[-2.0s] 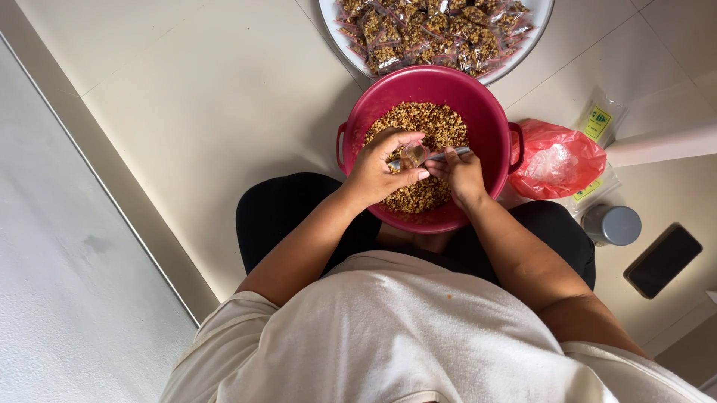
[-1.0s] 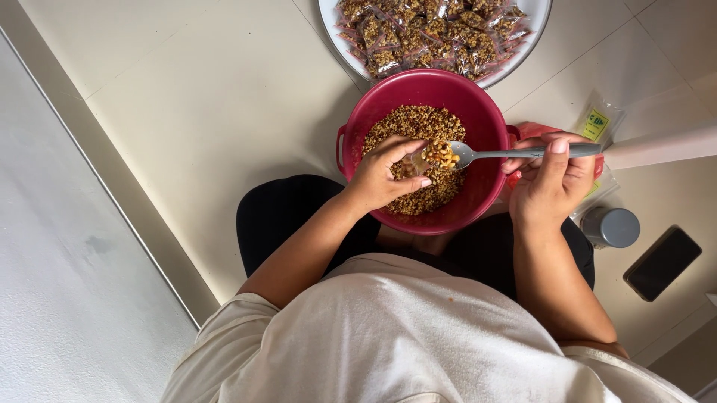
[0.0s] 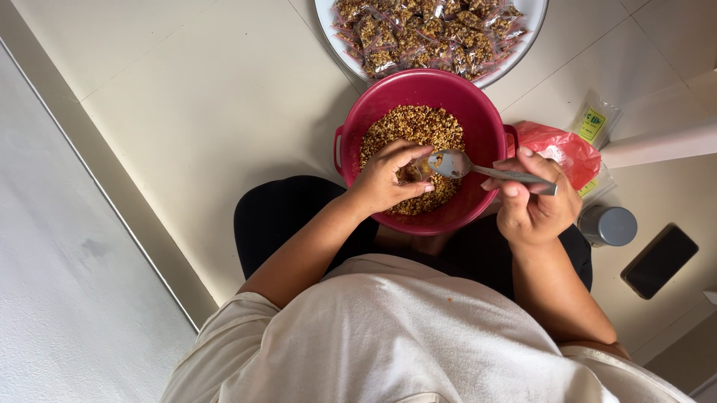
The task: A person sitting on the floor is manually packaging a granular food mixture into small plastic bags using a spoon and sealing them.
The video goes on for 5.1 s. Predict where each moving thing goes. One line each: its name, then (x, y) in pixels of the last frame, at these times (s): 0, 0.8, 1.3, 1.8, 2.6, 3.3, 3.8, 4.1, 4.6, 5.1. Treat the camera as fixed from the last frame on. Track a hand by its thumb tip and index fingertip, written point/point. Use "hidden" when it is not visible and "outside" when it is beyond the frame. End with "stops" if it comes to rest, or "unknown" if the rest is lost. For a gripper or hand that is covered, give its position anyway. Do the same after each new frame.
metal spoon: (490, 172) (451, 153) (445, 158) (519, 139) (510, 163) (505, 165) (496, 168) (489, 174) (494, 163) (475, 170)
right hand: (514, 180)/(526, 152) (464, 143)/(456, 148) (465, 142)/(458, 149) (577, 131)/(570, 127) (551, 153)/(552, 144) (540, 153)/(545, 131) (529, 158)/(539, 133) (508, 176)/(529, 140) (504, 162)/(514, 135) (477, 169)/(480, 168)

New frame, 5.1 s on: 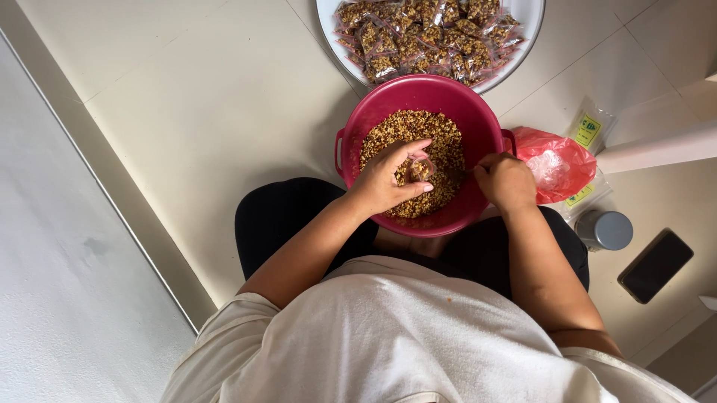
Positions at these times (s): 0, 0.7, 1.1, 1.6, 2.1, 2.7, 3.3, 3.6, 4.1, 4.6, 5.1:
metal spoon: (475, 172) (496, 169) stops
small clear plastic bag: (418, 170) (414, 172) (426, 169) (449, 157) (456, 159) (435, 177) (430, 176) stops
left hand: (426, 186)/(429, 138) (428, 188)/(429, 137) (396, 180)/(394, 138) (289, 167)/(270, 178) (279, 172)/(264, 179) (430, 174)/(432, 167) (421, 171)/(423, 167) (420, 173)/(420, 176) (418, 174)/(417, 177) (420, 173)/(416, 178) (416, 169)/(416, 168)
right hand: (477, 171)/(480, 170) (426, 187)/(423, 175) (436, 178)/(436, 182) (455, 166)/(462, 171) (474, 156)/(473, 158) (445, 172)/(447, 169) (439, 171)/(441, 172) (432, 176)/(435, 178) (436, 176)/(437, 178) (430, 177)/(432, 177) (440, 172)/(442, 175)

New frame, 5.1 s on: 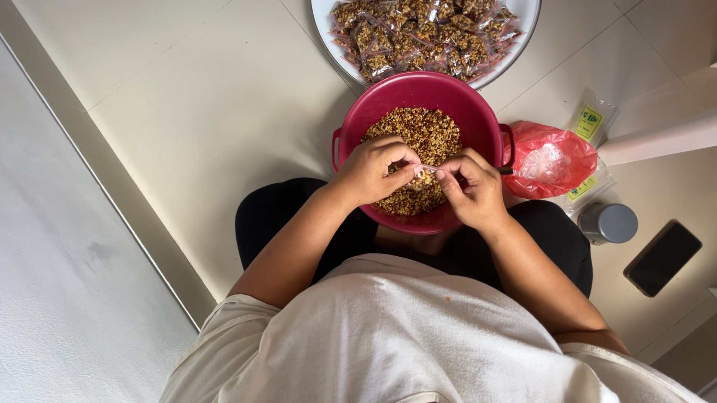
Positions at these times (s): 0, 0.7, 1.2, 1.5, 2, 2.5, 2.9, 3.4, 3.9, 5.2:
small clear plastic bag: (425, 176) (422, 171) (427, 173) (420, 178) (430, 98) hidden hidden hidden hidden hidden
left hand: (412, 170)/(413, 169) (426, 186)/(426, 161) (416, 176)/(417, 172) (411, 186)/(412, 179) (400, 186)/(404, 172) (405, 190)/(408, 181) (404, 196)/(407, 186) (403, 198)/(407, 192) (404, 199)/(409, 197) (403, 195)/(411, 176)
right hand: (438, 172)/(439, 175) (442, 163)/(441, 168) (431, 170)/(433, 166) (422, 179)/(423, 179) (444, 96)/(443, 92) (472, 100)/(470, 90) (560, 143)/(565, 140) (567, 169)/(568, 164) (533, 173)/(539, 162) (421, 166)/(415, 165)

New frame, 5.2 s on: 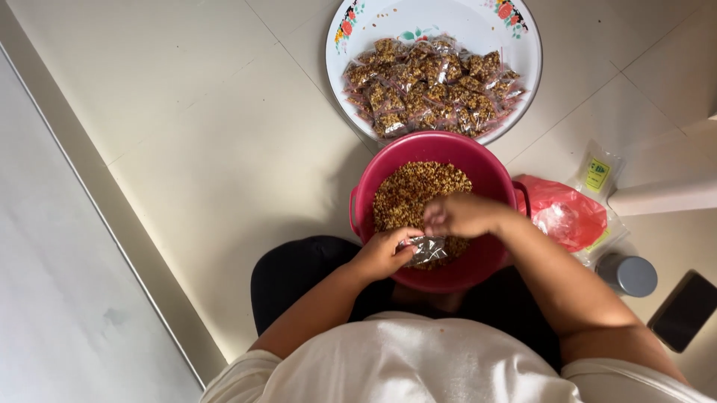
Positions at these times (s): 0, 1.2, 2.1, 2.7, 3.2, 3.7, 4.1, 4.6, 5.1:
small clear plastic bag: (425, 250) (414, 274) (434, 247) (425, 243) (438, 236) (422, 252) (438, 233) (424, 228) (416, 236)
left hand: (414, 252)/(422, 233) (414, 248)/(408, 262) (436, 230)/(439, 226) (421, 230)/(419, 223) (419, 247)/(425, 231) (419, 253)/(428, 234) (416, 246)/(418, 230) (413, 239)/(413, 235) (420, 252)/(409, 249)
right hand: (432, 225)/(425, 223) (397, 38)/(392, 31) (445, 227)/(445, 225) (441, 218)/(446, 219) (426, 74)/(435, 66) (432, 263)/(428, 250) (450, 239)/(448, 242) (439, 234)/(450, 226) (418, 247)/(422, 245)

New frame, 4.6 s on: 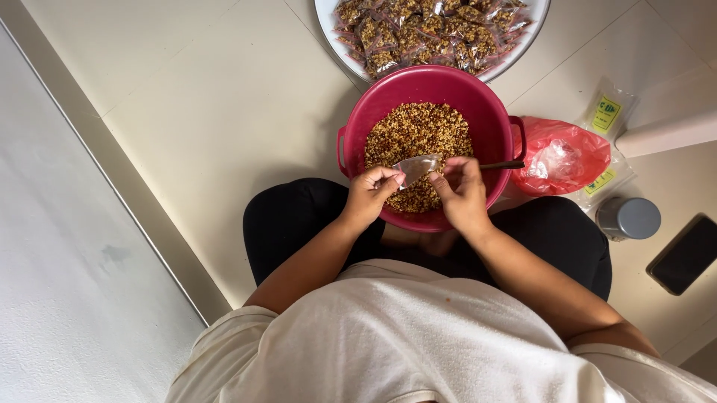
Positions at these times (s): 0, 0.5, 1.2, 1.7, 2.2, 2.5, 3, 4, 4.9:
metal spoon: (493, 166) (493, 166) (493, 166) (493, 166) (493, 166) (493, 166) (492, 165) (462, 153) (485, 151)
small clear plastic bag: (416, 169) (407, 178) (410, 183) (412, 182) (404, 192) (401, 192) (398, 177) stops
left hand: (403, 181)/(404, 177) (412, 195)/(400, 192) (405, 189)/(406, 187) (403, 188)/(404, 187) (419, 211)/(416, 173) (417, 206)/(414, 175) (410, 189)/(406, 159) stops
right hand: (431, 175)/(443, 166) (409, 189)/(413, 186) (416, 185)/(416, 175) (423, 186)/(422, 178) (416, 200)/(418, 202) (417, 201)/(413, 195) (499, 164)/(512, 150) (473, 142)/(475, 146) (530, 132)/(534, 130)

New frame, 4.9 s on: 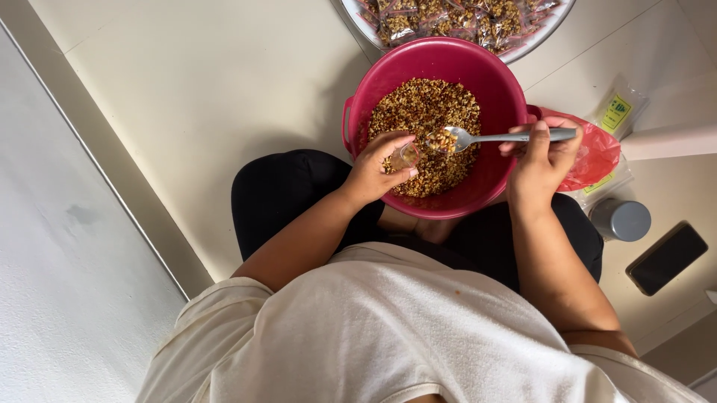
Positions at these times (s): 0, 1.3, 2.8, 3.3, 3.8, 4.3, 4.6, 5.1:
metal spoon: (502, 138) (492, 158) (516, 122) (517, 143) (515, 149) (504, 154) (517, 132) (467, 140)
small clear plastic bag: (404, 156) (420, 150) (416, 141) (421, 149) (423, 151) (426, 152) (428, 141) (428, 143)
left hand: (416, 172)/(414, 136) (429, 168)/(426, 132) (425, 161)/(423, 121) (433, 165)/(435, 124) (433, 165)/(440, 126) (436, 165)/(441, 127) (436, 157)/(437, 121) (437, 158)/(441, 121)
right hand: (548, 123)/(552, 121) (511, 165)/(528, 154) (568, 115)/(558, 116) (566, 133)/(559, 131) (556, 141)/(549, 124) (524, 156)/(534, 129) (549, 136)/(541, 130) (482, 131)/(472, 134)

